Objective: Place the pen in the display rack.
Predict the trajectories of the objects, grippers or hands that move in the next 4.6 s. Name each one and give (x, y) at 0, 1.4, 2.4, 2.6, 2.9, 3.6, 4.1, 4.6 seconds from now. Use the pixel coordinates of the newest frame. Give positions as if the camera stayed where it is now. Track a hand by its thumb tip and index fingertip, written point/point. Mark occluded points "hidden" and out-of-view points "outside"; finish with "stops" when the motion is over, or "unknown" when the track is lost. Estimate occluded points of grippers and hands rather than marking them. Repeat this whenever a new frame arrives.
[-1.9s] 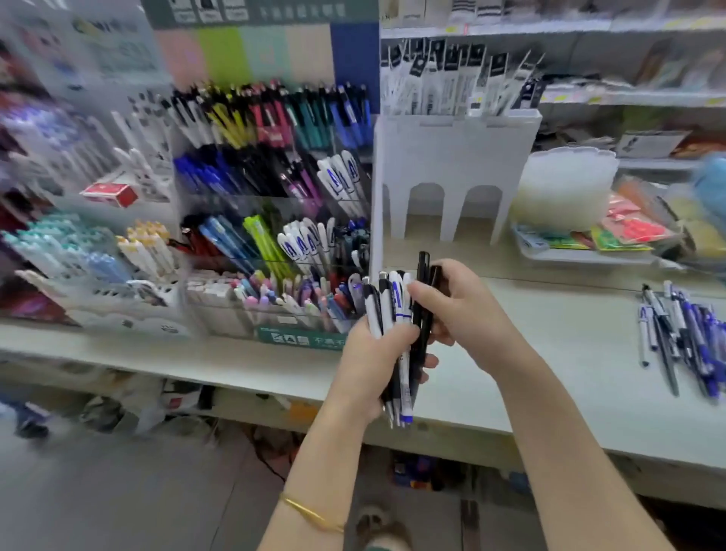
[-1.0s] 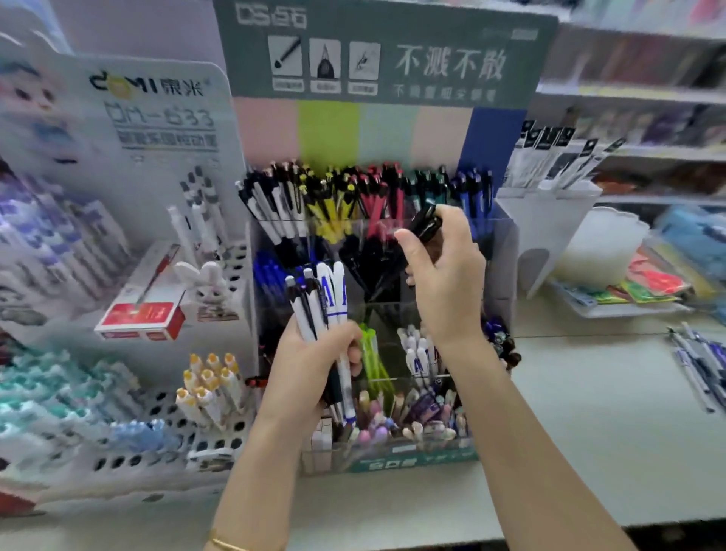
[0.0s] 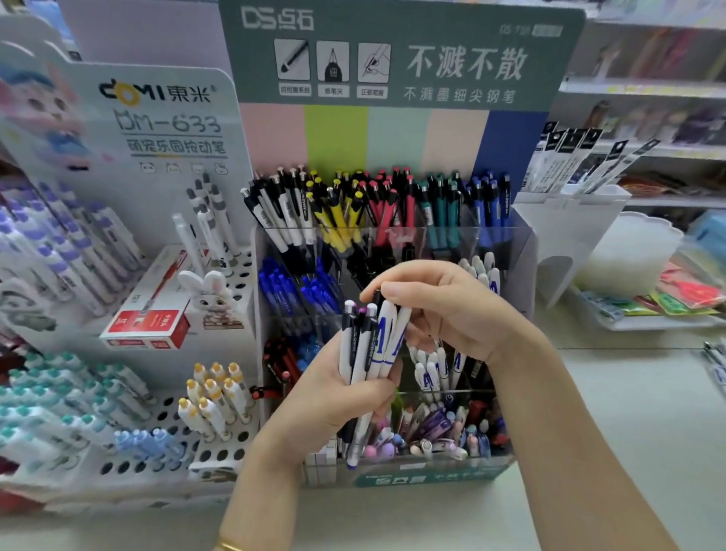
bunch of white and black pens: (356, 358) (338, 366) (335, 349) (330, 348) (315, 347) (389, 345) (375, 365) (378, 369)
second bunch of black pens: (372, 335) (436, 262) (407, 278) (387, 279) (380, 275) hidden hidden hidden
pair of white pens with blue clips: (383, 352) (368, 361) (361, 327) (358, 327) (347, 331) (477, 325) (463, 363) (454, 369)
bunch of purple pens: hidden hidden (323, 338) (313, 333) hidden hidden hidden (411, 372)
teal pen: hidden (354, 331) (345, 323) (341, 321) (331, 331) (408, 341) (393, 354) (395, 359)
left hand: (394, 387)/(394, 359) (371, 388)/(379, 355) (363, 353)/(363, 324) (370, 346)/(363, 316) (359, 342)/(362, 321) (430, 354)/(422, 343) (416, 359)/(415, 336) (423, 380)/(437, 354)
right hand: (379, 292)/(360, 299) (459, 216)/(457, 237) (402, 253)/(412, 259) (379, 264)/(393, 254) (376, 270)/(400, 250) (505, 269)/(492, 289) (455, 331)/(457, 333) (455, 327)/(447, 321)

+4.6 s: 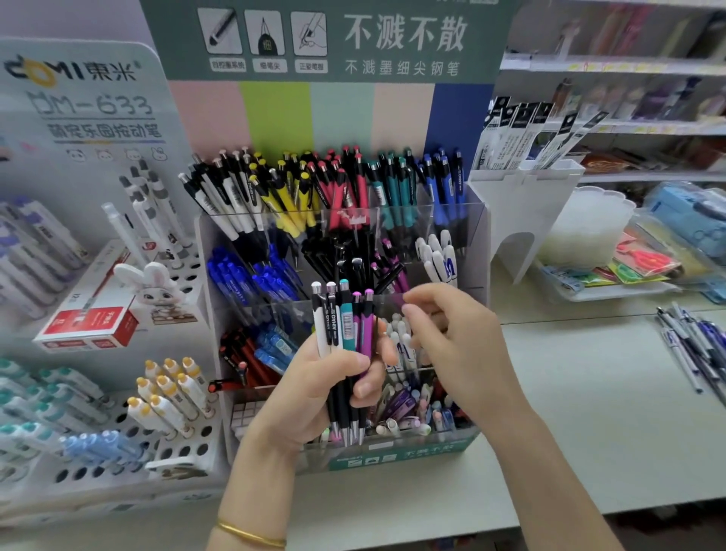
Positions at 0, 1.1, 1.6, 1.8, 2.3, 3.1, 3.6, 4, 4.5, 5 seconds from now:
bunch of white and black pens: (330, 352) (329, 341) (346, 327) (349, 321) (333, 306) (334, 307) (334, 304) (333, 304) (330, 307) (327, 307)
bunch of purple pens: (363, 352) (361, 338) (390, 319) (395, 309) (413, 294) (402, 240) (415, 244) (392, 256) (385, 261) (396, 256)
teal pen: (347, 341) (351, 331) (366, 312) (370, 309) (345, 290) (349, 297) (349, 293) (347, 294) (343, 294) (340, 293)
left hand: (375, 359)/(390, 333) (373, 359)/(385, 337) (384, 332)/(403, 328) (383, 324)/(396, 322) (355, 295)/(389, 298) (353, 309)/(375, 310) (355, 300)/(376, 297) (354, 299)/(371, 295) (350, 300)/(369, 294) (347, 302)/(366, 287)
right hand: (408, 306)/(399, 299) (364, 304)/(354, 298) (392, 289)/(382, 286) (396, 283)/(384, 276) (426, 262)/(416, 268) (408, 215)/(393, 225) (419, 219)/(415, 216) (382, 240)/(391, 231) (399, 271)/(394, 265) (388, 282)/(372, 268)

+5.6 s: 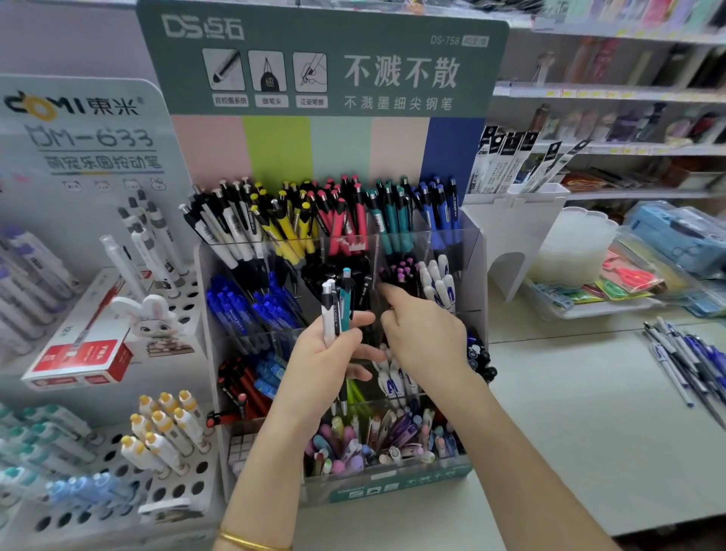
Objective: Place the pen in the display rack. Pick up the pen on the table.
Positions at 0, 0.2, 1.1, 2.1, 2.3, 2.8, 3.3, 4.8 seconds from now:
bunch of white and black pens: (331, 335) (334, 335) (347, 334) (338, 309) (338, 307) (231, 179) (223, 233) hidden
teal pen: (345, 318) (347, 320) (447, 200) (413, 223) hidden hidden hidden hidden
left hand: (353, 330)/(371, 314) (354, 329)/(372, 314) (378, 322)/(393, 318) (364, 299)/(377, 306) (372, 303)/(382, 316) (226, 294)/(240, 276) (224, 299)/(241, 282) (692, 385)/(669, 371)
right hand: (395, 300)/(376, 280) (404, 307)/(385, 282) (478, 171)/(468, 171) (434, 193)/(424, 174) (330, 269)/(321, 274) (209, 138)/(233, 146) (211, 209)/(219, 195) outside

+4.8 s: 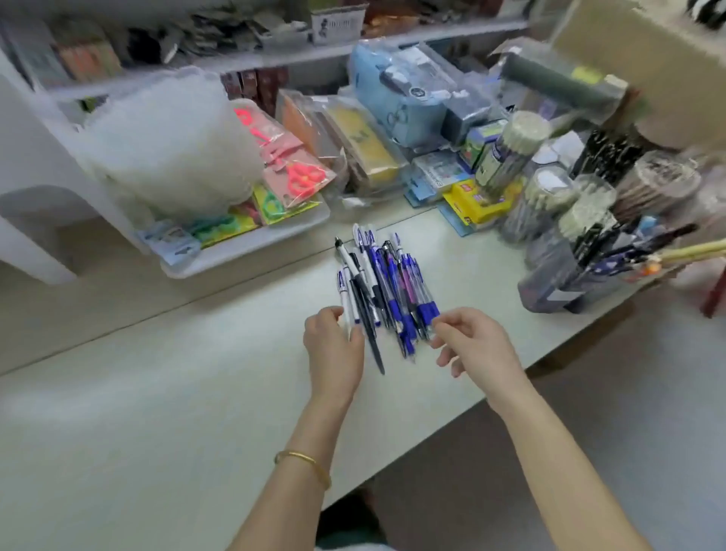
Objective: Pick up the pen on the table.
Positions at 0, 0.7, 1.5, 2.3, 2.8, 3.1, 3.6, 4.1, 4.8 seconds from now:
bunch of white and black pens: (357, 298) (357, 298) (338, 284) (329, 293) (336, 285) (343, 256) (351, 184) (367, 172) (363, 186)
third bunch of black pens: hidden hidden hidden hidden hidden (356, 287) (377, 193) (392, 162) (389, 164)
bunch of white pens with blue clips: hidden hidden hidden hidden hidden (343, 211) (334, 134) (363, 135) (356, 159)
left hand: (350, 325)/(336, 308) (342, 286)/(320, 280) (365, 298)/(326, 276) (364, 318)/(343, 293) (347, 290)/(337, 277) (358, 257)/(348, 234) (380, 168)/(364, 151) (402, 169)/(385, 133) (402, 179)/(413, 155)
right hand: (440, 326)/(433, 326) (411, 250)/(401, 245) (408, 248)/(397, 242) (408, 249)/(397, 244) (411, 248)/(400, 243) (415, 244)/(404, 240) (387, 221)/(360, 246) (392, 173)/(373, 165) (379, 179)/(363, 166)

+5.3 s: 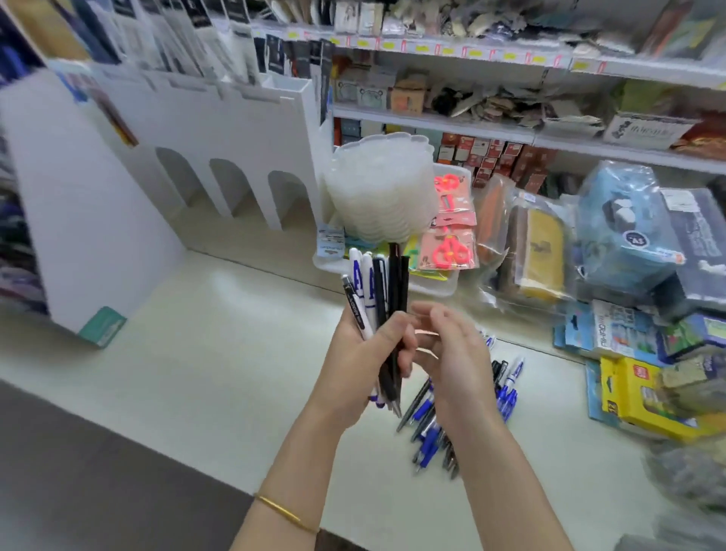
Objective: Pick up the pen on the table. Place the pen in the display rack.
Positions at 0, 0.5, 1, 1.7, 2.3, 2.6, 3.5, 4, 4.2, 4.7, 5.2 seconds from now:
bunch of white and black pens: (372, 329) (79, 358) outside outside outside outside outside outside outside outside outside
third bunch of black pens: (394, 324) (115, 351) outside outside outside outside outside outside outside outside hidden
bunch of white pens with blue clips: (365, 301) (110, 322) outside outside outside outside outside outside outside outside outside
left hand: (414, 313)/(402, 324) (118, 341)/(125, 332) outside outside outside outside outside outside outside outside outside
right hand: (431, 313)/(410, 308) (94, 290)/(90, 286) outside outside outside outside outside outside outside outside outside

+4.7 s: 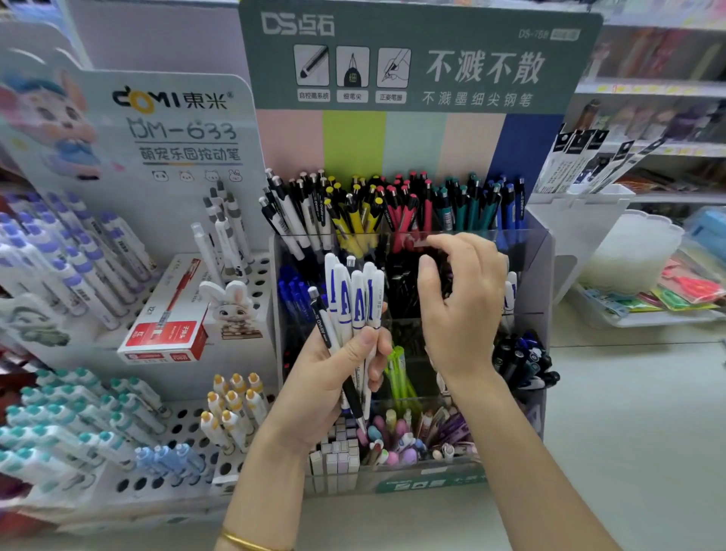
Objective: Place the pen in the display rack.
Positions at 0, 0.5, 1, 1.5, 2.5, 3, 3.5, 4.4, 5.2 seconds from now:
bunch of white and black pens: (343, 341) (370, 352) (411, 360) (441, 346) (470, 369) (455, 389) (457, 377) (418, 365) (366, 298)
bunch of white pens with blue clips: (362, 318) (416, 343) (467, 356) (610, 273) (511, 285) stops
white pen with blue clip: (338, 307) (385, 324) (427, 336) (454, 318) (489, 341) (510, 355) (511, 347) (473, 376) hidden
left hand: (376, 331)/(392, 310) (411, 337)/(428, 338) (447, 348)/(459, 346) (475, 330)/(484, 327) (504, 346)/(531, 357) (498, 383)/(485, 399) (481, 386)/(479, 378) (442, 357)/(441, 363) (411, 307)/(405, 318)
right hand: (429, 253)/(432, 239) (411, 303)/(408, 313) (474, 307)/(473, 325) (621, 251)/(622, 245) (520, 290)/(508, 275) (537, 297)/(537, 319) (527, 333)/(531, 332) (487, 366)/(472, 322) (355, 276)/(356, 278)

